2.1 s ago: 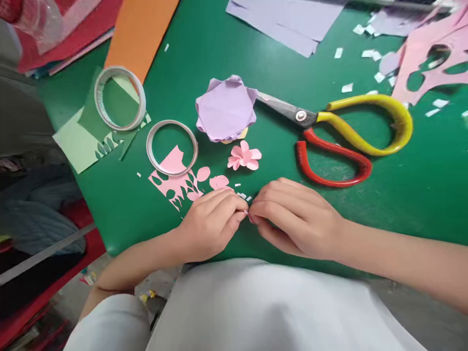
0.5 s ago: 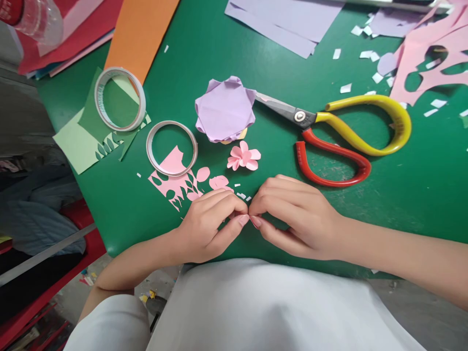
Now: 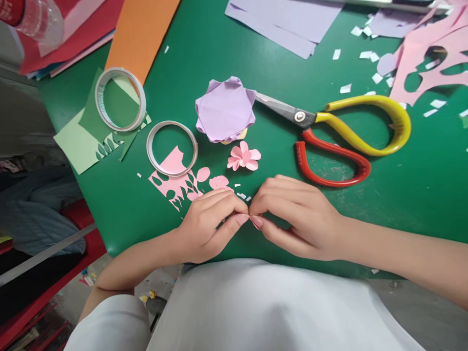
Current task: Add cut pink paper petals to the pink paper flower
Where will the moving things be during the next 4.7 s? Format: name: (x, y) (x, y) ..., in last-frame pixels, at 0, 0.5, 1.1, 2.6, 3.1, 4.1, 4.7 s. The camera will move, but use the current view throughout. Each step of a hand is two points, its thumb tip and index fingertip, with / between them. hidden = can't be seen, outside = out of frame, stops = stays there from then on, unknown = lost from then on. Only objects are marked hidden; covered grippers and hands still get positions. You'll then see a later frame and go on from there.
cut pink paper petal: (249, 215) (250, 216) hidden hidden (250, 218) (249, 218) (247, 226)

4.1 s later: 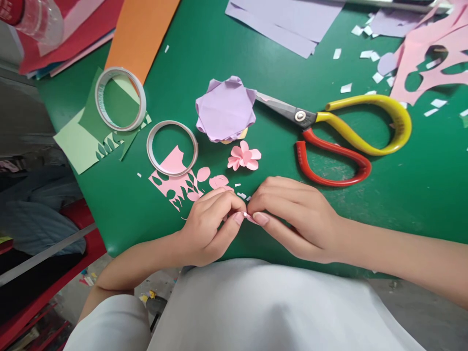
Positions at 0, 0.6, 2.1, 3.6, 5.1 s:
pink paper flower: (244, 156) (244, 156) (244, 156) (247, 158) (259, 171)
cut pink paper petal: (249, 217) (247, 225) (250, 218) (291, 187) (288, 169)
left hand: (242, 212)/(241, 222) (244, 213)/(243, 225) (244, 215)/(247, 222) (238, 170)/(242, 167) (248, 171)/(249, 180)
right hand: (255, 212)/(252, 222) (247, 216)/(252, 224) (255, 216)/(256, 226) (289, 197)/(293, 195) (299, 164)/(301, 172)

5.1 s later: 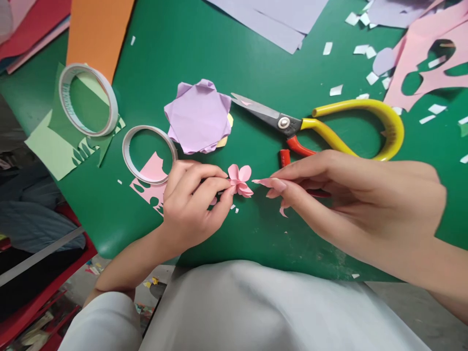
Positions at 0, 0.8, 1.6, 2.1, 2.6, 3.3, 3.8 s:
pink paper flower: (240, 180) (244, 191) (247, 194) (245, 194) (245, 196) (245, 199) (252, 210)
cut pink paper petal: (266, 182) (267, 197) (267, 198) (262, 199) (264, 207) (258, 211) (262, 224)
left hand: (230, 180)/(230, 189) (232, 191)/(234, 196) (234, 195)/(234, 204) (236, 195)/(234, 203) (235, 196)/(236, 204) (237, 198)/(242, 202) (244, 210)/(242, 216)
right hand: (278, 178)/(278, 188) (275, 196)/(284, 206) (277, 199)/(283, 210) (269, 200)/(268, 211) (272, 204)/(256, 209) (273, 207)/(254, 215) (271, 208)/(261, 229)

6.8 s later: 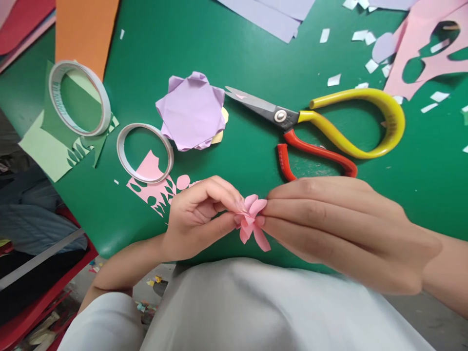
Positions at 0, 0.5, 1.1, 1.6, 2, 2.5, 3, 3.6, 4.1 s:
pink paper flower: (251, 219) (248, 215) (248, 210) (248, 208) (248, 209) (246, 206) (243, 203) (243, 206) (237, 204)
cut pink paper petal: (261, 238) (253, 232) (255, 215) (259, 215) (261, 216) (259, 211) (265, 209) (272, 203) (287, 206)
left hand: (250, 217)/(241, 217) (247, 218)/(239, 217) (247, 217)/(245, 209) (243, 209)/(244, 211) (246, 211)/(241, 209) (240, 204)/(240, 206) (241, 203)/(238, 202) (240, 204)/(231, 202) (241, 209)/(235, 184)
right hand: (266, 228)/(267, 239) (264, 214)/(253, 227) (257, 209)/(252, 220) (254, 212)/(253, 221) (260, 210)/(248, 225) (259, 208)/(245, 221) (260, 208)/(246, 218) (266, 201)/(258, 216) (289, 208)/(290, 225)

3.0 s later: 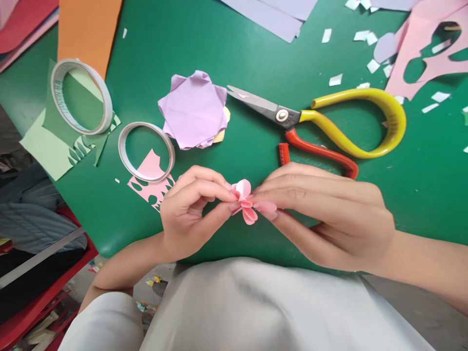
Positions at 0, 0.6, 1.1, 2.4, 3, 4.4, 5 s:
pink paper flower: (244, 202) (244, 205) (239, 202) (245, 217) (249, 220) (252, 234) (249, 235)
cut pink paper petal: (266, 208) (274, 202) (288, 204) (260, 221) (266, 227) (273, 235) (267, 235)
left hand: (242, 202)/(239, 201) (241, 203)/(233, 201) (242, 207)/(237, 183) (251, 218)/(242, 200) (250, 220)/(245, 198) (255, 245)/(248, 225) (256, 243)/(243, 237)
right hand: (261, 206)/(247, 216) (267, 200)/(259, 215) (290, 207)/(291, 224) (258, 213)/(251, 222) (260, 213)/(252, 223) (255, 225)/(255, 235) (254, 222)/(263, 233)

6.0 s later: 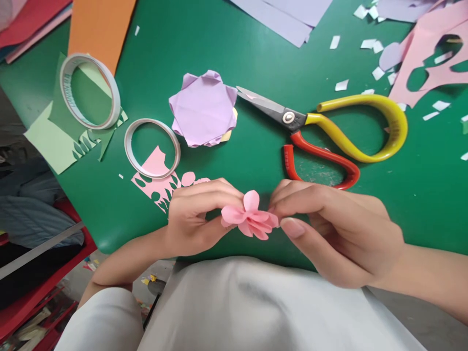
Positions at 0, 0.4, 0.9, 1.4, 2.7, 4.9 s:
pink paper flower: (249, 216) (248, 220) (245, 205) (247, 198) (255, 198) (255, 169)
cut pink paper petal: (268, 220) (265, 216) (262, 209) (266, 204) (280, 200) (267, 167)
left hand: (255, 219)/(254, 223) (262, 229)/(250, 222) (242, 194)/(238, 205) (237, 192)/(240, 200) (236, 224)/(261, 203) unknown
right hand: (277, 216)/(275, 227) (278, 215)/(271, 226) (264, 204)/(262, 222) (263, 197)/(265, 218) (264, 227)/(275, 194) (310, 157)/(330, 118)

